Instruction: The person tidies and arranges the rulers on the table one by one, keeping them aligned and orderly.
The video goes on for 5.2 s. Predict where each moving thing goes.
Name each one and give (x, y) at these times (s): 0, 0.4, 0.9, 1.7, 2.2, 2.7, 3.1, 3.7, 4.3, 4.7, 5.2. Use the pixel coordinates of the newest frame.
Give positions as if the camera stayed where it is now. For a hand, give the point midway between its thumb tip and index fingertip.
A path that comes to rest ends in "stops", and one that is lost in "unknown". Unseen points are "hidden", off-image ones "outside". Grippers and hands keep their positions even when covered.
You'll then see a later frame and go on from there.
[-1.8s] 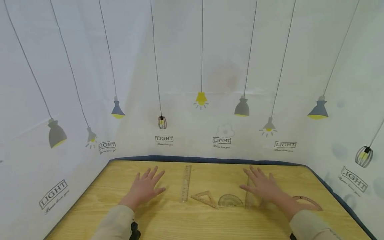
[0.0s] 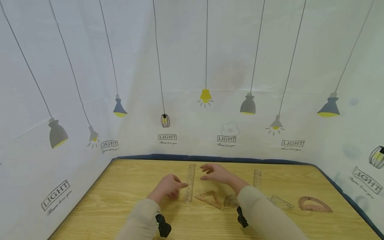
clear straight ruler: (191, 183) (191, 183) (191, 183) (190, 182) (191, 182) (192, 181) (191, 180) (189, 184) (182, 191) (173, 198) (163, 199)
left hand: (185, 182) (187, 187) (189, 191) (190, 191) (190, 191) (189, 192) (189, 193) (186, 195) (178, 200) (170, 207) (162, 210)
right hand: (200, 170) (197, 169) (196, 170) (192, 167) (191, 167) (192, 166) (193, 166) (192, 165) (185, 167) (178, 172) (170, 174)

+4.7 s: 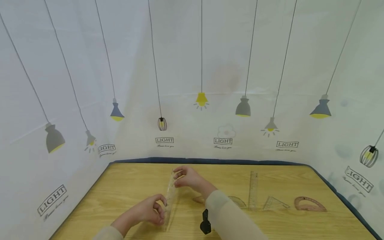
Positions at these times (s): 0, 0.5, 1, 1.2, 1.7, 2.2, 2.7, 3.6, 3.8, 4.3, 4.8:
clear straight ruler: (170, 200) (161, 201) (156, 201) (156, 201) (156, 204) stops
left hand: (167, 209) (159, 212) (153, 214) (152, 214) (152, 214) (152, 213) (155, 209) (180, 192) (186, 190) (200, 191) (214, 193)
right hand: (175, 174) (167, 176) (163, 178) (163, 179) (163, 183) (165, 182) (167, 181) (185, 178) (191, 178) (203, 179) (215, 178)

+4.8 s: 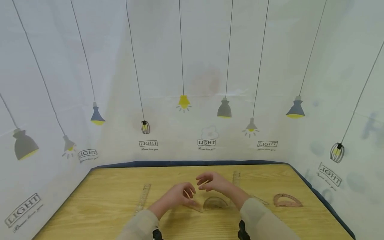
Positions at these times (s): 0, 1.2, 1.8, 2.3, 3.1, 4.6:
clear straight ruler: (236, 187) (236, 187) (236, 187) (235, 189) (236, 190) (229, 190)
left hand: (196, 194) (225, 196) (231, 199) unknown
right hand: (197, 179) (224, 177) (233, 175) (235, 173) (236, 174) (228, 164)

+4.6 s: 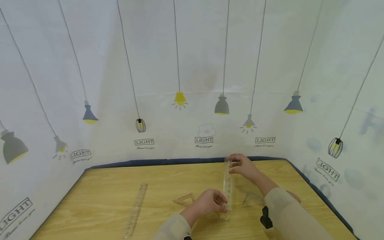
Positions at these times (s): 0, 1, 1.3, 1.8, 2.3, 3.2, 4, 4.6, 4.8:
clear straight ruler: (227, 189) (205, 190) (198, 189) (185, 190) (172, 191) (153, 198) (147, 203) (147, 205) (147, 207)
left hand: (225, 202) (203, 206) (195, 206) (183, 209) (171, 212) (154, 217) (145, 220) stops
right hand: (226, 162) (206, 164) (199, 164) (189, 166) (178, 168) (160, 176) (156, 181) stops

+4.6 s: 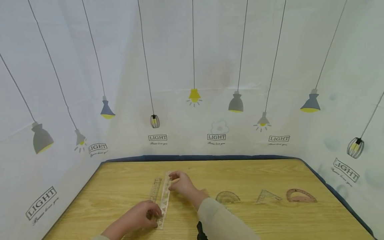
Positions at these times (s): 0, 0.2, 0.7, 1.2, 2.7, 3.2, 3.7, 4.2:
left hand: (162, 216) (162, 216) (162, 216) (163, 216) (186, 195) (194, 191) stops
right hand: (170, 179) (171, 179) (170, 182) (172, 181) (200, 185) (207, 184) (208, 187) (208, 193)

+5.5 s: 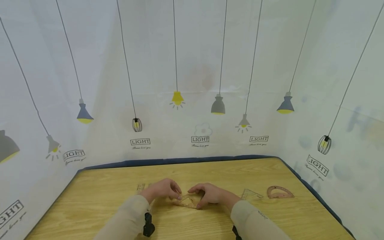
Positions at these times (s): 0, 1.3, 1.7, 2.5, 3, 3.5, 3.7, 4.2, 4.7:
orange translucent set square: (188, 201) (187, 201) (186, 200) (175, 210) (171, 218) (171, 222) stops
left hand: (182, 193) (181, 196) (179, 194) (167, 205) (164, 212) (164, 218) stops
right hand: (192, 196) (191, 194) (190, 190) (179, 200) (176, 207) (175, 209) stops

